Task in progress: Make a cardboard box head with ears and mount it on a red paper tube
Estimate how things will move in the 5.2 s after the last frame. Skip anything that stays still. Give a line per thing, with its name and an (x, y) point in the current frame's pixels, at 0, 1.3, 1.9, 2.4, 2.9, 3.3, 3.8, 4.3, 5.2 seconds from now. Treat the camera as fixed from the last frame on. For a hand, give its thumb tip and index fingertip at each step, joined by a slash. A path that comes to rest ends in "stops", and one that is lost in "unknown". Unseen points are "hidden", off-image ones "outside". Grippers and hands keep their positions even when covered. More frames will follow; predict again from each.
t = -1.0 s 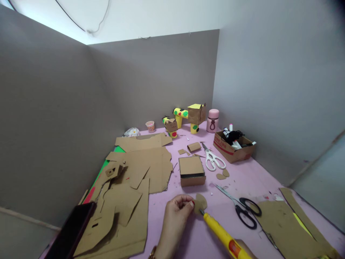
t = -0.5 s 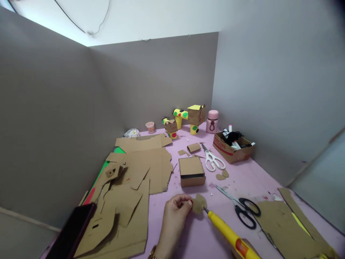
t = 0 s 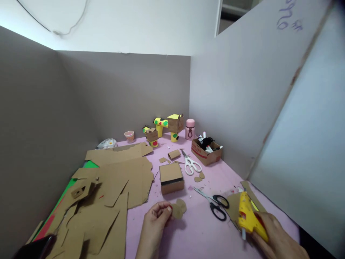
yellow hot glue gun: (249, 218) hidden (254, 223) stops
small closed cardboard box: (171, 178) (171, 179) (171, 186) (176, 252) outside outside stops
leaf-shaped cardboard ear: (176, 212) (155, 175) (154, 174) (149, 221) outside outside hidden hidden outside
leaf-shaped cardboard ear: (182, 206) (182, 206) (182, 206) (182, 206) (182, 206) (182, 206) (184, 207) (186, 205) outside
left hand: (174, 206)/(172, 207) (153, 175)/(153, 171) (150, 174)/(150, 170) (145, 216)/(144, 210) outside outside unknown
right hand: (254, 228)/(252, 216) (179, 195)/(177, 158) (176, 191)/(182, 161) outside/(186, 214) outside/(200, 228) outside/(200, 220) (178, 203)/(177, 198) (182, 197)/(181, 193) outside

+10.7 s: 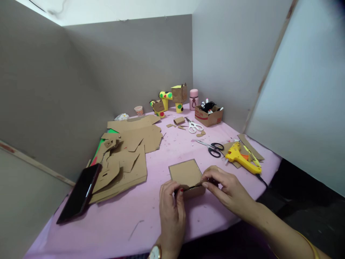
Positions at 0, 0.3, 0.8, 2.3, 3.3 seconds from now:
small closed cardboard box: (187, 178) (187, 178) (187, 178) (187, 178) outside
leaf-shaped cardboard ear: (184, 188) (184, 188) (183, 188) (182, 188) outside
leaf-shaped cardboard ear: (197, 184) (197, 184) (198, 183) (197, 182) outside
left hand: (178, 192)/(181, 188) (178, 191)/(181, 188) (178, 192)/(181, 188) (190, 191)/(169, 161) outside/(191, 239)
right hand: (204, 184)/(202, 186) (206, 186)/(201, 185) (206, 185)/(200, 182) (206, 184)/(200, 181) outside

